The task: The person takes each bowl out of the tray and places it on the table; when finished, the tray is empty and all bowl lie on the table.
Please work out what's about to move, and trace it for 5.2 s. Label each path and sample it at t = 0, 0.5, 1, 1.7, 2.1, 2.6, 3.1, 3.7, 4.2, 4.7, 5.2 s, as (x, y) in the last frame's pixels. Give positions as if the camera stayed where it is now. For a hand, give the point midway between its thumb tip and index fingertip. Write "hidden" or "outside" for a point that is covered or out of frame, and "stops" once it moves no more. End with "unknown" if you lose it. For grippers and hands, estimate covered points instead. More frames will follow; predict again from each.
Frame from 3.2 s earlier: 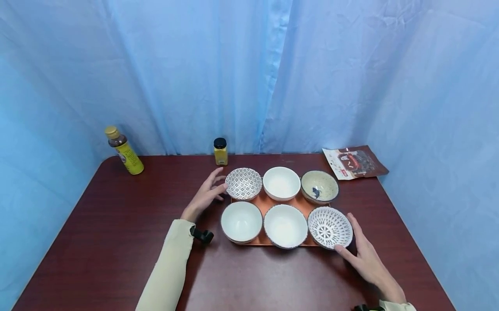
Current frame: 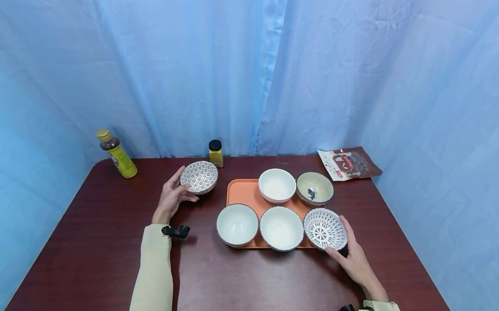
left hand: (191, 175) (190, 178) (195, 178) (174, 167) (190, 173) (212, 191) (227, 202) (233, 208) stops

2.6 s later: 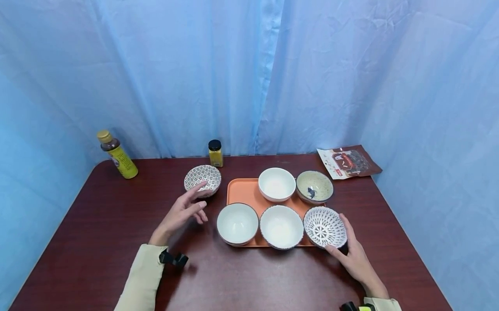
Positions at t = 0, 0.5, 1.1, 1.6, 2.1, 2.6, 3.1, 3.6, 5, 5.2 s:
white bowl with thin dark rim: (237, 224) (237, 224) (237, 224) (238, 224) (238, 225) (237, 222) (229, 212) (210, 200) (159, 185) (160, 186)
left hand: (212, 191) (227, 201) (233, 207) (233, 211) (233, 211) (231, 210) (222, 200) (203, 190) (151, 182) (152, 182)

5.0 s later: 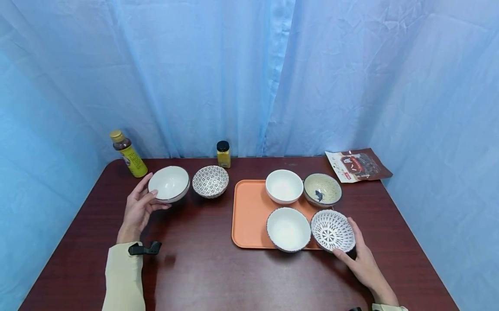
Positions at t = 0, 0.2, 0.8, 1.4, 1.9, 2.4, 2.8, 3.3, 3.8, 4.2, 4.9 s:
left hand: (160, 181) (161, 181) (164, 184) (165, 185) (163, 184) (153, 179) (170, 173) (197, 173) (222, 176) (238, 176) (259, 178)

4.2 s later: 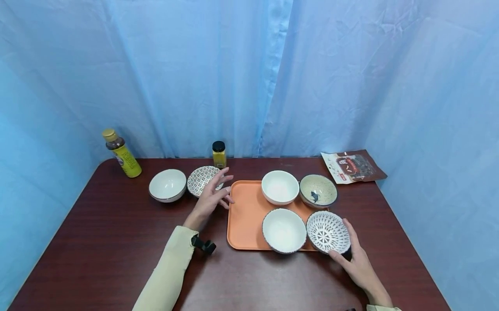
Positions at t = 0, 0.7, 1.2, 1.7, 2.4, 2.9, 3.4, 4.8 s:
plain white bowl: (280, 187) (280, 187) (280, 187) (280, 188) (280, 187) (280, 188) (279, 187) (257, 176)
left hand: (234, 177) (255, 179) (267, 180) (271, 180) (274, 178) (273, 179) (271, 179) (248, 170)

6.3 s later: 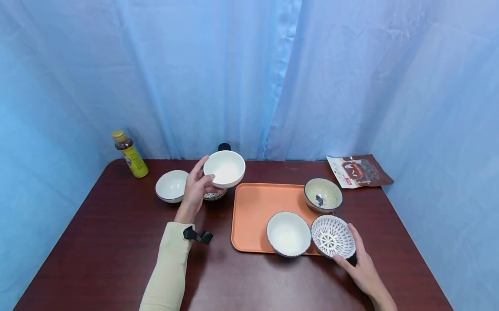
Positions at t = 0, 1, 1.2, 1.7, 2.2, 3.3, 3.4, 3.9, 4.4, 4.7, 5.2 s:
plain white bowl: (225, 169) (197, 169) (189, 168) (174, 170) (159, 172) (132, 182) (132, 184) (135, 187) stops
left hand: (215, 165) (188, 166) (181, 167) (165, 168) (150, 170) (123, 184) (123, 185) (127, 189) (128, 190) (126, 189) (111, 187)

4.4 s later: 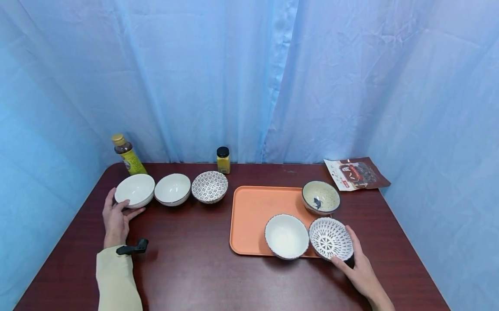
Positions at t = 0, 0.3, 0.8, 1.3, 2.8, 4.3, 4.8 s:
left hand: (126, 193) (125, 192) (111, 190) (123, 171) (249, 195) (280, 228) (280, 228)

